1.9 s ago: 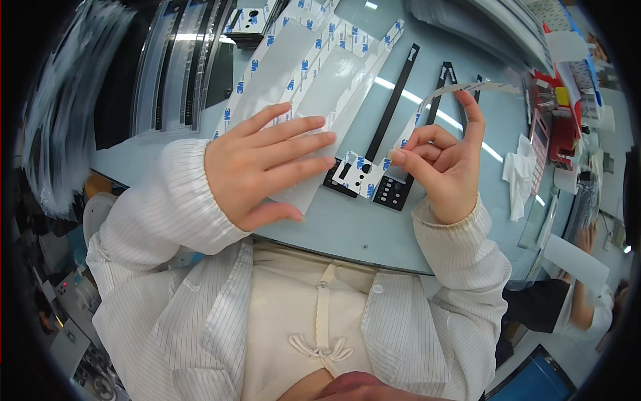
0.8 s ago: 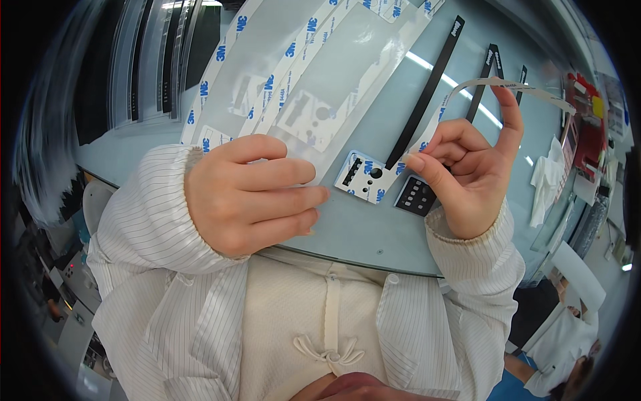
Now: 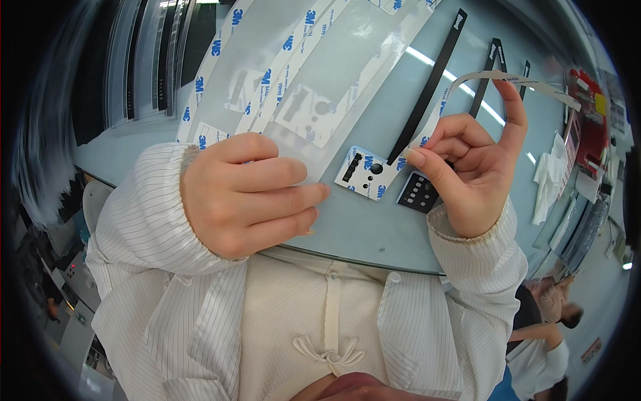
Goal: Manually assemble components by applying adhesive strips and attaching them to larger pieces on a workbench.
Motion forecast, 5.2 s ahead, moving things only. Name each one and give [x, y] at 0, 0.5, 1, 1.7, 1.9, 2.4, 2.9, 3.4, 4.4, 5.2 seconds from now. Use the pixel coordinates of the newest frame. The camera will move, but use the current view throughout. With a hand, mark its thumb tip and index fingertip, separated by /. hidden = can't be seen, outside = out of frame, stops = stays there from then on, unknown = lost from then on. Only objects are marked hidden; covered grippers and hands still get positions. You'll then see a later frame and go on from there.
white L-shaped 3M adhesive strip: [431, 126] [430, 126] [431, 125] [432, 127] [431, 126] [429, 126] [430, 125] [424, 122] [420, 125] [412, 126]
black L-shaped panel: [420, 108] [420, 108] [420, 108] [420, 108] [420, 108] [420, 108] [420, 109] [417, 106] [411, 120] [404, 120]
left hand: [297, 209]/[290, 203] [300, 215]/[298, 202] [301, 216]/[301, 202] [304, 220]/[303, 205] [305, 221]/[302, 204] [304, 224]/[313, 195] [304, 224]/[318, 194] [315, 225]/[334, 200] [319, 247]/[365, 216] [325, 246]/[361, 216]

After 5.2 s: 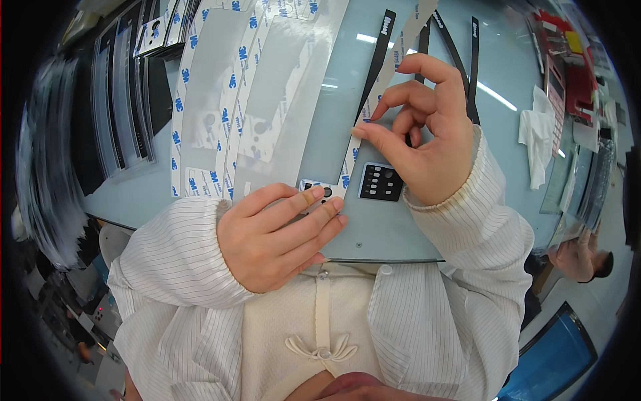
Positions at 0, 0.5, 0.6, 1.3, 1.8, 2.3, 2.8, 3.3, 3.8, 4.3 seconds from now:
white L-shaped 3M adhesive strip: [362, 120] [363, 119] [363, 119] [364, 115] [366, 114] [363, 109] [358, 105] [354, 104] [352, 102] [350, 97]
right hand: [362, 136]/[397, 68] [365, 136]/[401, 72] [368, 131]/[399, 70] [381, 83]/[395, 59] [385, 69]/[397, 60] [389, 41]/[402, 36] [382, 21]/[396, 19] [428, 47]/[410, 28] [417, 54]/[382, 31] [421, 27]/[385, 1]

